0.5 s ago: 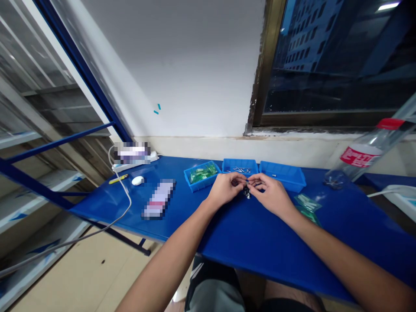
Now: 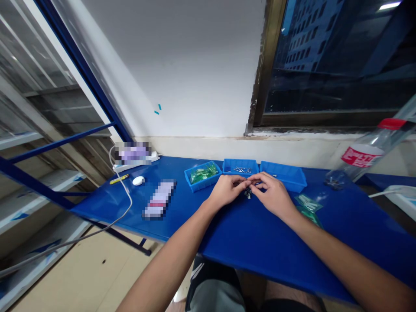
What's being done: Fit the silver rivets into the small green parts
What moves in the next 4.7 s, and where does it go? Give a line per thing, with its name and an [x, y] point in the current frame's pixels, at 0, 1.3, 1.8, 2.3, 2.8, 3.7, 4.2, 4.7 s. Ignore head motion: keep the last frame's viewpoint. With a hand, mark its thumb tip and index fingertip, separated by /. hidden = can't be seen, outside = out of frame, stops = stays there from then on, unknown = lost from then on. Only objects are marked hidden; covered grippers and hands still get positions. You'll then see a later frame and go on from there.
left hand: [250, 183]/[250, 187] [249, 196]/[254, 193] [246, 192]/[251, 191] [245, 192]/[250, 192] [246, 186]/[249, 180] [240, 184]/[247, 175] [244, 187]/[250, 178] [243, 188]/[255, 178]
right hand: [251, 185]/[247, 182] [262, 172]/[259, 171] [263, 172]/[259, 171] [266, 171]/[260, 170] [271, 172]/[269, 171] [275, 171]/[272, 168] [250, 186]/[248, 185] [252, 187]/[250, 184]

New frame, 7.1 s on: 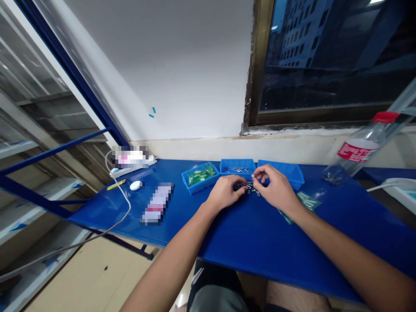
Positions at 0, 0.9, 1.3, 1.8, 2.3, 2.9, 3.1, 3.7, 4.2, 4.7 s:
left hand: [246, 189]/[249, 184] [247, 197]/[250, 193] [245, 189]/[249, 190] [249, 182]/[248, 183] [252, 183]/[252, 184] [244, 188]/[247, 185] [244, 187]/[248, 180] [251, 182]/[250, 187] [249, 184]/[252, 185] [248, 185]/[251, 183]
right hand: [255, 178]/[254, 175] [255, 181]/[252, 179] [254, 182]/[250, 180] [254, 184]/[249, 182] [253, 184]/[249, 183] [251, 186]/[250, 185] [252, 186]/[250, 183] [254, 183]/[247, 177] [254, 185]/[248, 182] [252, 186]/[248, 186]

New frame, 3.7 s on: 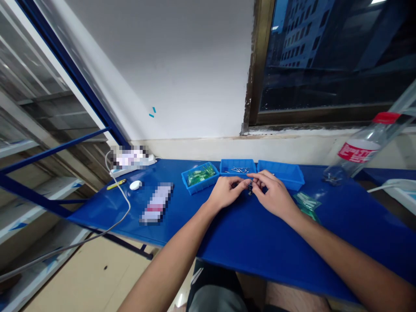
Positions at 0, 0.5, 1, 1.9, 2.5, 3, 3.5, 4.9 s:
left hand: [251, 182]/[250, 188] [249, 184]/[252, 185] [248, 186]/[251, 184] [248, 184]/[249, 187] [246, 186]/[248, 181] [251, 197]/[255, 193] [249, 200]/[256, 195] [243, 188]/[251, 177]
right hand: [254, 183]/[247, 177] [254, 185]/[248, 182] [252, 187]/[248, 186] [252, 186]/[249, 184] [251, 185]/[250, 183] [264, 176]/[262, 171] [256, 180]/[253, 178] [250, 187]/[249, 188]

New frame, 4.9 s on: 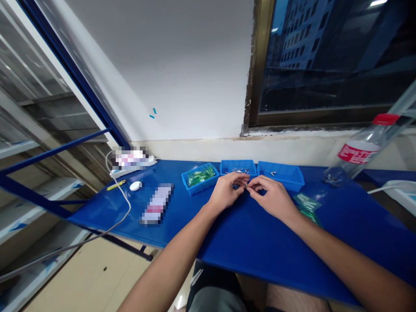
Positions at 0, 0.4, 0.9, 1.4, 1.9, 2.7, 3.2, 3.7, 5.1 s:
left hand: [243, 189]/[251, 178] [245, 187]/[250, 174] [248, 186]/[250, 184] [245, 188]/[248, 181] [249, 186]/[250, 187] [246, 193]/[250, 188] [244, 193]/[248, 193] [244, 185]/[249, 176] [254, 187]/[251, 173]
right hand: [250, 188]/[249, 189] [252, 188]/[249, 184] [252, 186]/[248, 184] [252, 188]/[248, 181] [252, 187]/[248, 186] [259, 180]/[252, 177] [268, 174]/[268, 175] [255, 182]/[251, 179] [255, 186]/[251, 183]

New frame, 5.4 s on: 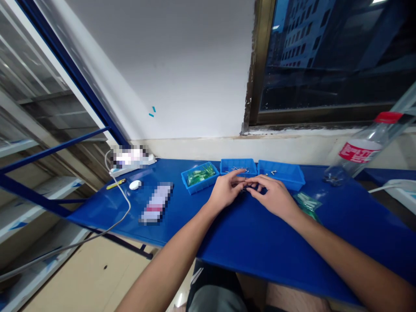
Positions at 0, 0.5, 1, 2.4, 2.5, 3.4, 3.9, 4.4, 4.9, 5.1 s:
left hand: [247, 185]/[248, 171] [248, 192]/[255, 174] [242, 173]/[245, 171] [240, 191]/[250, 190] [241, 189]/[251, 188] [253, 183]/[254, 175] [247, 186]/[248, 175] [245, 188]/[250, 173] [248, 185]/[251, 186] [246, 187]/[249, 184]

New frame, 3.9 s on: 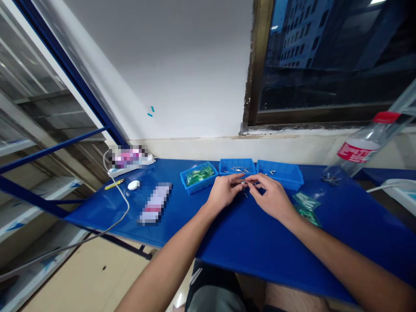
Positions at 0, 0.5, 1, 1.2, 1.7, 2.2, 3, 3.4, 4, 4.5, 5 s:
left hand: [245, 186]/[247, 175] [244, 188]/[249, 173] [247, 185]/[250, 186] [245, 187]/[248, 184] [244, 185]/[248, 175] [248, 196]/[253, 195] [248, 190]/[251, 186] [246, 183]/[248, 177] [245, 179]/[245, 175] [251, 184]/[252, 180] [245, 186]/[244, 172]
right hand: [250, 185]/[245, 182] [249, 188]/[246, 184] [251, 185]/[245, 185] [249, 185]/[247, 183] [251, 185]/[250, 183] [254, 174]/[250, 174] [253, 172]/[250, 172] [266, 170]/[263, 168] [246, 186]/[248, 185] [252, 184]/[249, 184] [248, 183]/[246, 179]

